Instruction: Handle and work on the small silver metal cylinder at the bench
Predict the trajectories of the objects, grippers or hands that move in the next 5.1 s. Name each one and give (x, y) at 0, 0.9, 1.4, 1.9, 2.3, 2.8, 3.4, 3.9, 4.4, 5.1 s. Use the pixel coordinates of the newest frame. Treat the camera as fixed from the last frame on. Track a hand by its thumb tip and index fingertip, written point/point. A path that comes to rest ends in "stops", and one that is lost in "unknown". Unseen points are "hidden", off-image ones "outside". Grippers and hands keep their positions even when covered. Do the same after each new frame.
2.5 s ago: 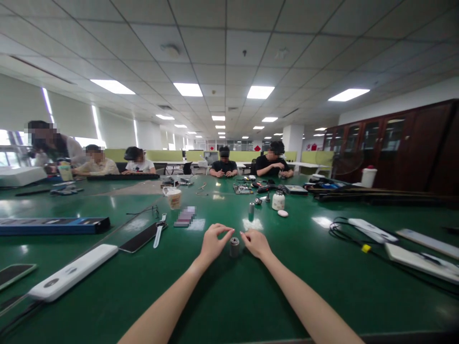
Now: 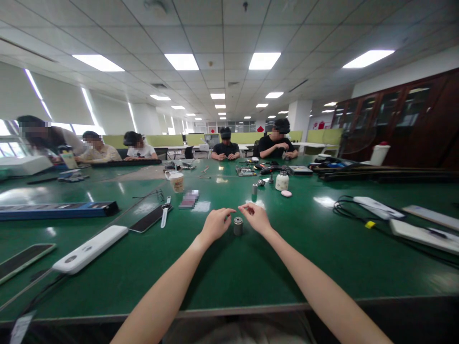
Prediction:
left hand: (230, 218)/(236, 213) (232, 220)/(237, 218) (231, 220)/(235, 217) (232, 216)/(237, 212) (238, 216)/(238, 209) (234, 210)/(233, 204) (227, 221)/(228, 216) (239, 219)/(242, 213) (222, 206)/(229, 205) (221, 209)/(224, 218)
right hand: (240, 208)/(240, 211) (244, 216)/(242, 213) (239, 219)/(235, 217) (239, 218)/(236, 218) (246, 211)/(242, 209) (249, 211)/(245, 208) (248, 212)/(246, 209) (248, 212)/(246, 209) (236, 220)/(236, 218) (249, 220)/(251, 216)

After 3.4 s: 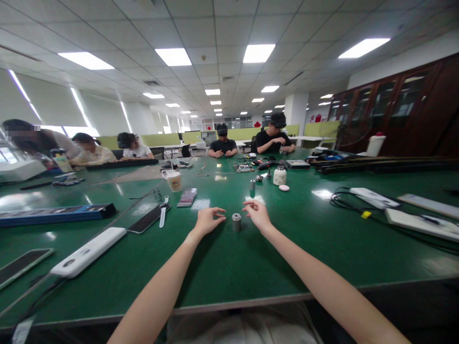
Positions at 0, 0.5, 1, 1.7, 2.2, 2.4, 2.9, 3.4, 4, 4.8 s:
left hand: (225, 218)/(227, 212) (237, 215)/(240, 209) (219, 203)/(226, 202) (219, 206)/(222, 215) (220, 206)/(220, 215) (220, 206)/(220, 215) (226, 209)/(228, 216) (238, 215)/(236, 207) (226, 218)/(225, 213) (237, 212)/(238, 209)
right hand: (246, 207)/(243, 205) (246, 208)/(243, 205) (234, 216)/(234, 214) (248, 215)/(249, 212) (248, 213)/(245, 207) (240, 210)/(238, 204) (237, 212)/(234, 206) (254, 200)/(247, 205) (253, 201)/(254, 210) (254, 202)/(254, 211)

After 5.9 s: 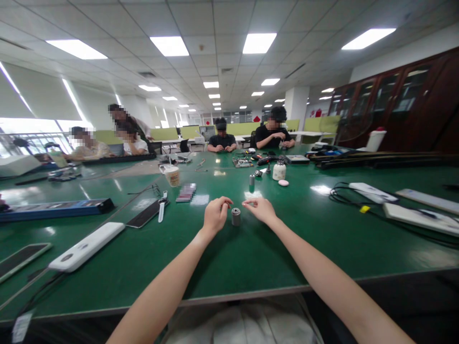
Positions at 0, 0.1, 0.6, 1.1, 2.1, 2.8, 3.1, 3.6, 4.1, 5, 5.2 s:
left hand: (225, 204)/(232, 205) (225, 204)/(232, 205) (227, 205)/(234, 207) (228, 205)/(233, 206) (237, 209)/(234, 201) (224, 210)/(223, 204) (224, 214)/(224, 207) (224, 211)/(222, 206) (236, 207)/(235, 202) (229, 204)/(235, 201) (229, 205)/(235, 203)
right hand: (243, 204)/(244, 204) (246, 208)/(246, 207) (246, 211)/(247, 211) (236, 207)/(235, 207) (244, 198)/(250, 210) (246, 198)/(251, 210) (243, 198)/(243, 207) (245, 201)/(242, 199) (246, 204)/(242, 199) (235, 209)/(235, 209) (235, 210)/(235, 209)

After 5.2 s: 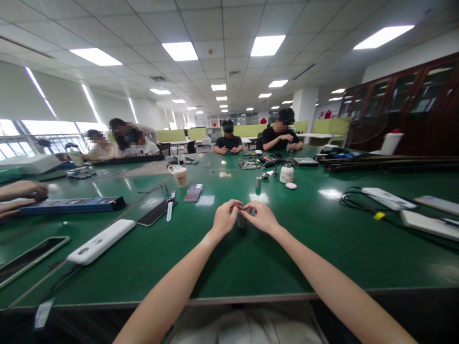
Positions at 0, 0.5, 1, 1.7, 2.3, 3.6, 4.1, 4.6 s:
left hand: (236, 207)/(243, 205) (236, 207)/(242, 205) (233, 210)/(240, 203) (233, 211)/(241, 205) (235, 212)/(241, 208) (245, 210)/(243, 212) (231, 214)/(228, 214) (234, 207)/(233, 207)
right hand: (242, 212)/(242, 211) (248, 204)/(247, 205) (253, 214)/(254, 212) (242, 211)/(242, 210) (242, 210)/(241, 212) (247, 205)/(246, 211) stops

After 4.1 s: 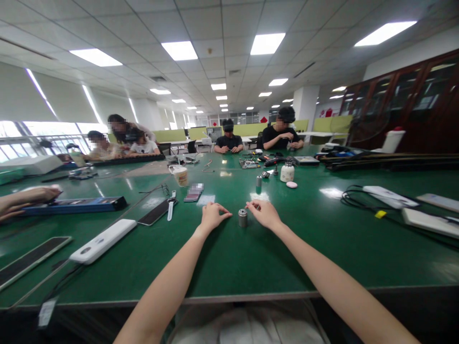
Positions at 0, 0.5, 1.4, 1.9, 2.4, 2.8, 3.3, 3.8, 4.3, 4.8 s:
left hand: (231, 214)/(229, 213) (234, 206)/(233, 206) (245, 210)/(245, 211) (244, 211)/(246, 210) (236, 206)/(242, 204) (234, 205)/(239, 205) (235, 208)/(240, 208) (235, 209)/(242, 208) (239, 204)/(242, 204) (245, 210)/(244, 202)
right hand: (248, 203)/(246, 209) (247, 205)/(246, 210) (247, 205)/(247, 211) (246, 207)/(244, 208) (243, 210)/(241, 208) (242, 211)/(241, 210) (256, 211)/(256, 211) (255, 206)/(253, 206) (242, 211)/(242, 209) (253, 201)/(248, 199)

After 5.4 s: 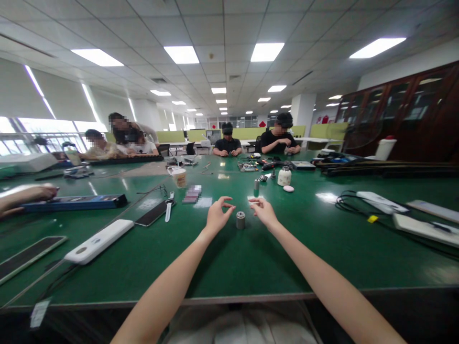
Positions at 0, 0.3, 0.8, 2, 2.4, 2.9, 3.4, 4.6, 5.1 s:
left hand: (234, 207)/(232, 199) (225, 215)/(225, 209) (230, 209)/(231, 204) (241, 214)/(244, 207) (241, 214)/(244, 205) (239, 208)/(241, 207) (234, 207)/(238, 213) (237, 206)/(236, 215) (238, 207)/(238, 214)
right hand: (252, 206)/(248, 202) (252, 206)/(248, 202) (252, 206)/(248, 203) (252, 207)/(247, 204) (251, 208)/(246, 206) (241, 212)/(240, 212) (240, 213)/(239, 213) (241, 212)/(239, 212) (249, 208)/(248, 208)

